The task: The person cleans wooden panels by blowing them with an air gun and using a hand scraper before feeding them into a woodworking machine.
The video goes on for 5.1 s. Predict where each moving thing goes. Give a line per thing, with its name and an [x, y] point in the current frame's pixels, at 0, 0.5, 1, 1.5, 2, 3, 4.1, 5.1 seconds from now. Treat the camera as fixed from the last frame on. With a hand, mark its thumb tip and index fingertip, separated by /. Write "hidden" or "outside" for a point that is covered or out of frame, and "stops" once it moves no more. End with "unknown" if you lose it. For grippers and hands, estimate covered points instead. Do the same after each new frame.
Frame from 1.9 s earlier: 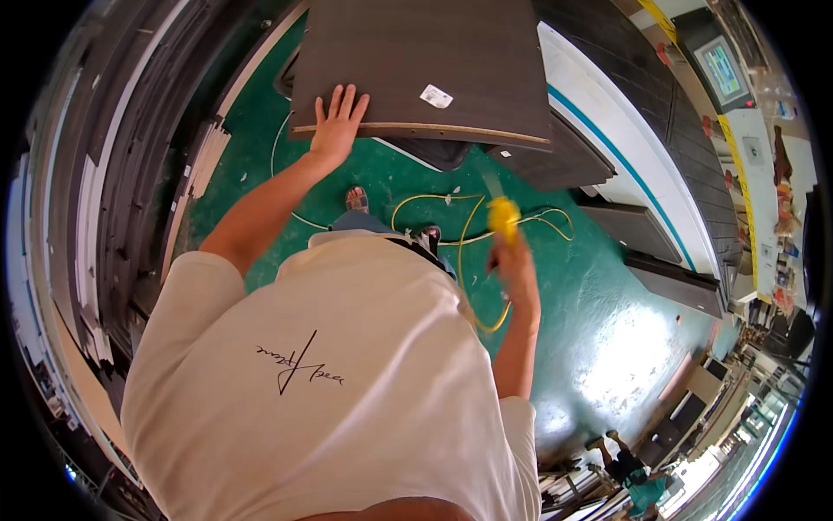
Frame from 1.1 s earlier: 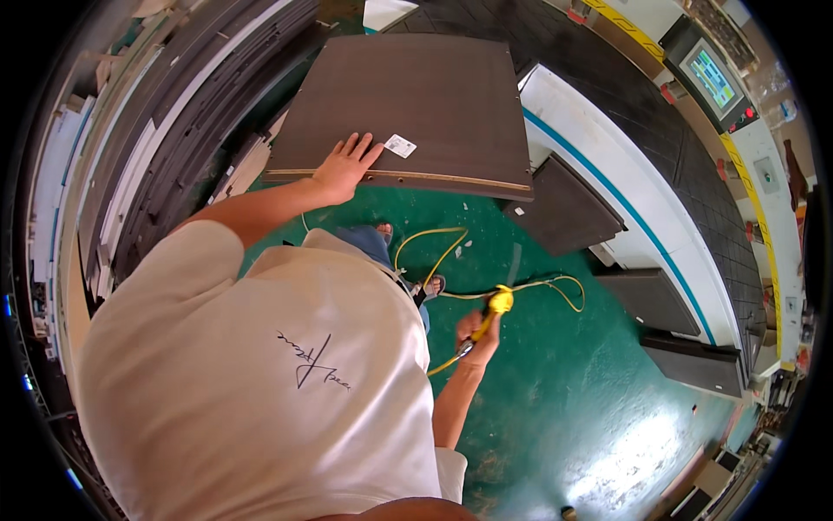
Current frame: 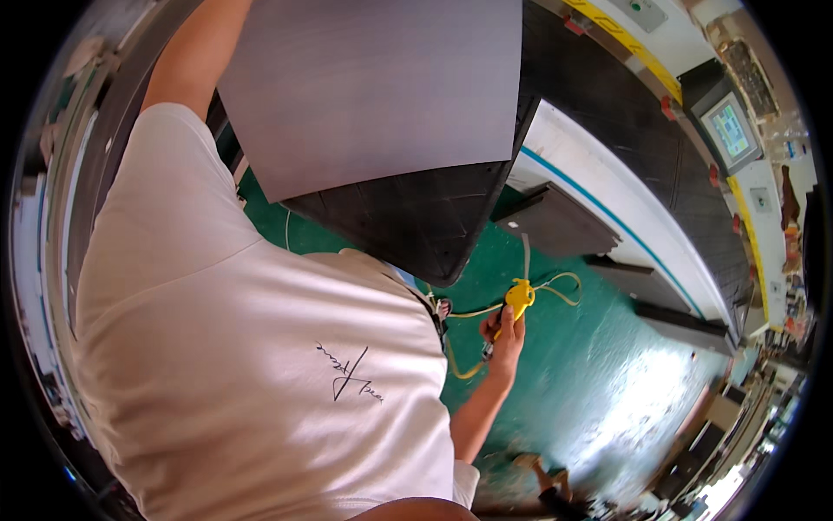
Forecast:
yellow air gun with hose: [518, 298] [497, 283] [510, 207] [419, 122] [288, 210] [287, 192] [326, 169] hidden
dark brown wooden panel: [377, 85] [369, 111] [387, 139] [388, 126] [388, 126] [388, 126] [388, 126] [417, 196]
small metal hand scraper: hidden hidden hidden hidden hidden [467, 96] [469, 21] [516, 187]
left hand: outside outside [361, 50]/[353, 39] [446, 168]/[459, 174] [313, 204]/[328, 197] [287, 206]/[278, 190] [313, 165]/[310, 147] [314, 149]/[310, 137]
right hand: [511, 306]/[503, 302] [495, 292]/[480, 298] [505, 212]/[495, 210] [482, 127]/[487, 109] [674, 26]/[681, 7] [474, 100]/[469, 94] [476, 21]/[474, 20] [525, 189]/[522, 189]

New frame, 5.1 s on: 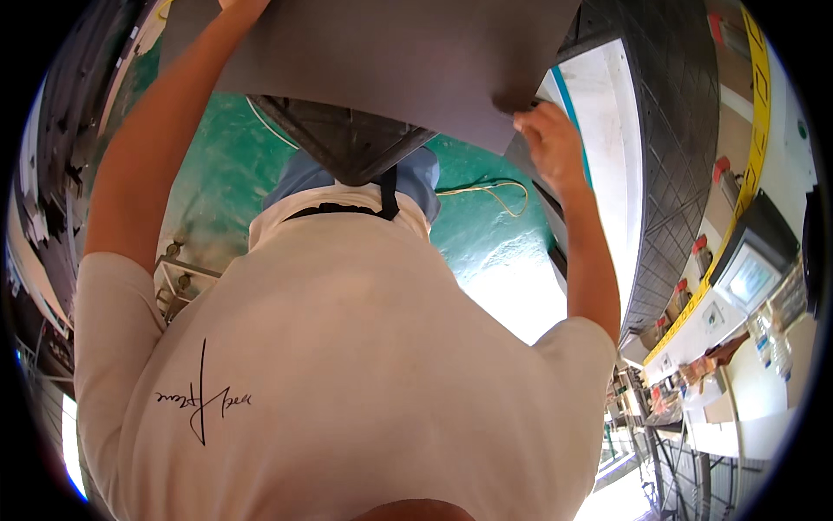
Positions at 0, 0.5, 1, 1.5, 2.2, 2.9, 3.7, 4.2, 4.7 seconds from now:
yellow air gun with hose: hidden hidden hidden hidden hidden [137, 67] [112, 52] outside [119, 30]
dark brown wooden panel: [384, 46] [377, 44] [376, 41] outside stops
small metal hand scraper: [518, 113] [460, 138] [507, 174] [516, 154] [301, 79] [144, 101] outside hidden hidden
left hand: outside outside outside outside outside [135, 84]/[141, 78] [115, 64]/[119, 63] outside [120, 39]/[124, 40]
right hand: [527, 124]/[523, 122] [457, 144]/[465, 141] [505, 171]/[507, 168] [516, 160]/[522, 157] [300, 86]/[305, 83] [149, 99]/[152, 97] outside unknown

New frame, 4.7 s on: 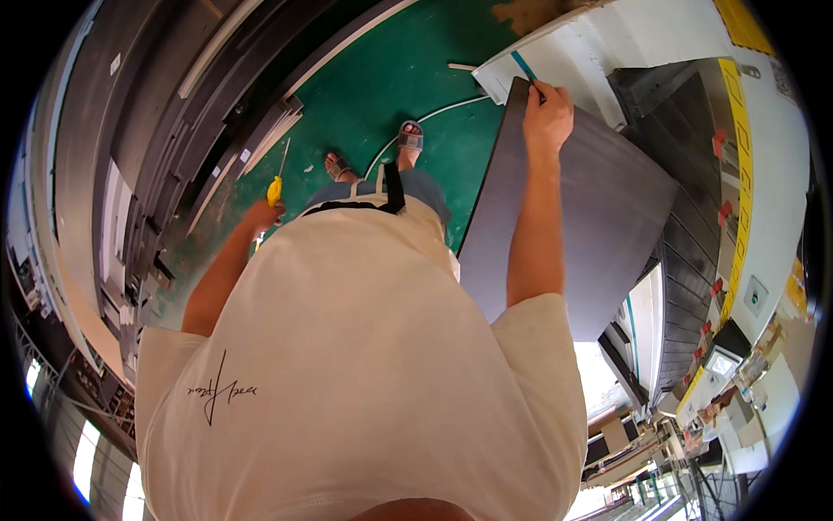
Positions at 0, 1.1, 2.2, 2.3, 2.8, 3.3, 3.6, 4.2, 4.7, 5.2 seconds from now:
yellow air gun with hose: [275, 191] [278, 205] [359, 314] [370, 330] [469, 317] [587, 336] [595, 316] [586, 302] [541, 356] [539, 384]
dark brown wooden panel: [579, 215] [579, 215] [579, 215] [579, 215] [579, 215] [579, 215] [579, 215] [579, 215] [557, 203] [552, 188]
small metal hand scraper: [535, 85] [468, 211] [489, 329] [492, 326] [601, 315] [762, 347] hidden hidden hidden hidden
left hand: [284, 207]/[283, 204] [293, 222]/[292, 214] [354, 328]/[343, 313] [367, 343]/[354, 330] [474, 336]/[444, 327] [581, 350]/[565, 347] [585, 328]/[577, 322] [540, 342]/[541, 328] [459, 315]/[487, 298] [469, 300]/[503, 291]
right hand: [538, 90]/[539, 85] [483, 218]/[479, 215] [483, 339]/[487, 333] [489, 334]/[492, 327] [598, 320]/[599, 317] [758, 351]/[762, 348] [756, 320]/[768, 327] [578, 298]/[573, 281] [541, 374]/[543, 361] [538, 397]/[535, 387]

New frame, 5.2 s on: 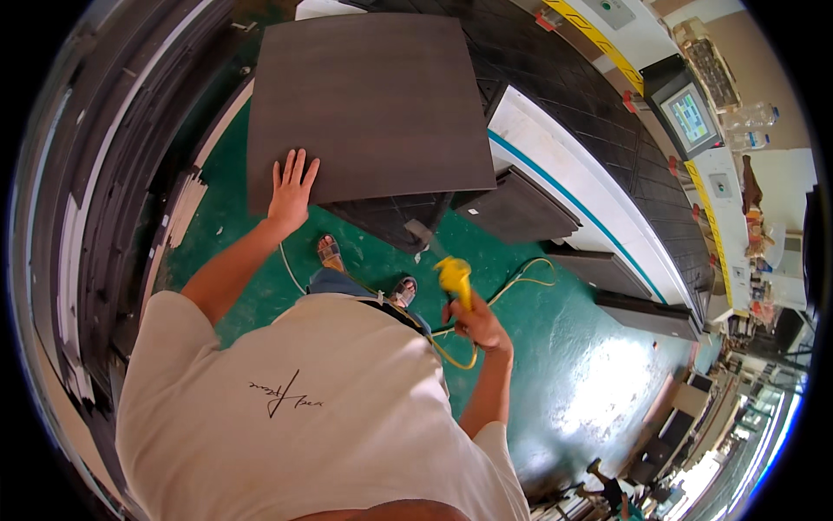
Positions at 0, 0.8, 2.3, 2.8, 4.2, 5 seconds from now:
yellow air gun with hose: [454, 277] [494, 285] [503, 236] [612, 106] [565, 318] [586, 420]
dark brown wooden panel: [367, 104] [446, 96] [344, 69] [358, 21] [601, 235] [602, 351]
left hand: [300, 198]/[316, 161] [364, 257]/[336, 168] outside unknown
right hand: [463, 296]/[456, 290] [492, 303]/[478, 303] [473, 246]/[475, 233] [605, 97]/[594, 75] [571, 310]/[560, 294] [584, 421]/[588, 414]

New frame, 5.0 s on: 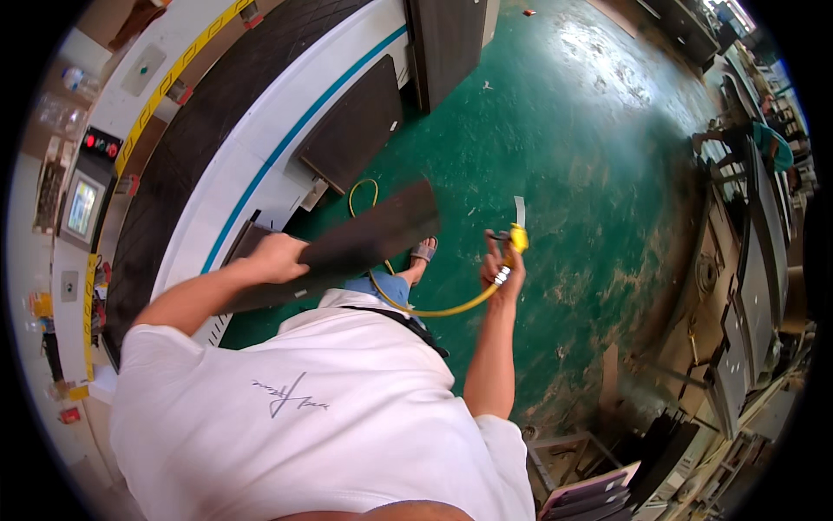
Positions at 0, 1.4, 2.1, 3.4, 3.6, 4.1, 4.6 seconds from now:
yellow air gun with hose: [517, 240] [591, 84] [568, 59] [565, 83] [582, 116] [546, 265] hidden
dark brown wooden panel: [345, 250] [481, 37] [472, 33] [480, 17] [480, 17] hidden hidden
left hand: [307, 269]/[310, 256] [461, 60]/[453, 58] [460, 47]/[454, 46] [490, 47]/[487, 49] [547, 106]/[560, 116] [565, 231]/[566, 235] [561, 293]/[561, 286]
right hand: [514, 247]/[507, 233] [588, 87]/[584, 90] [564, 52]/[563, 61] [553, 75]/[553, 81] [572, 104]/[572, 108] [477, 274]/[479, 278] [369, 310]/[372, 307]

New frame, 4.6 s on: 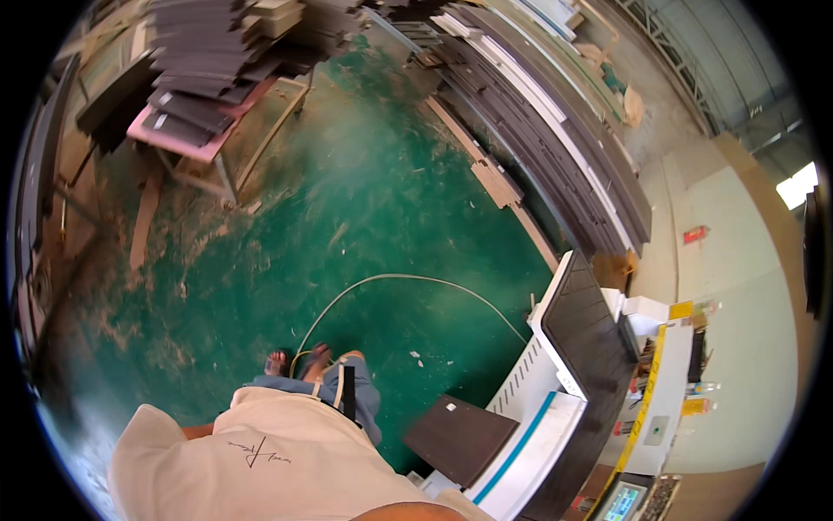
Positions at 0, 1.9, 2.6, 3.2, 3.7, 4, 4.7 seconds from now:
yellow air gun with hose: hidden hidden [517, 56] [513, 63] [497, 52] [504, 45] [517, 107]
dark brown wooden panel: hidden [496, 31] [498, 32] [493, 30] [491, 29] [487, 37] [536, 99]
left hand: [185, 405]/[186, 410] [417, 92]/[410, 94] [493, 34]/[487, 41] [487, 32]/[484, 37] [462, 5]/[461, 10] [451, 11]/[438, 14] [514, 54]/[508, 60]
right hand: [372, 423]/[368, 424] [505, 132]/[502, 136] [516, 54]/[514, 58] [511, 61]/[511, 63] [492, 49]/[491, 51] [501, 43]/[499, 43] [513, 100]/[511, 103]

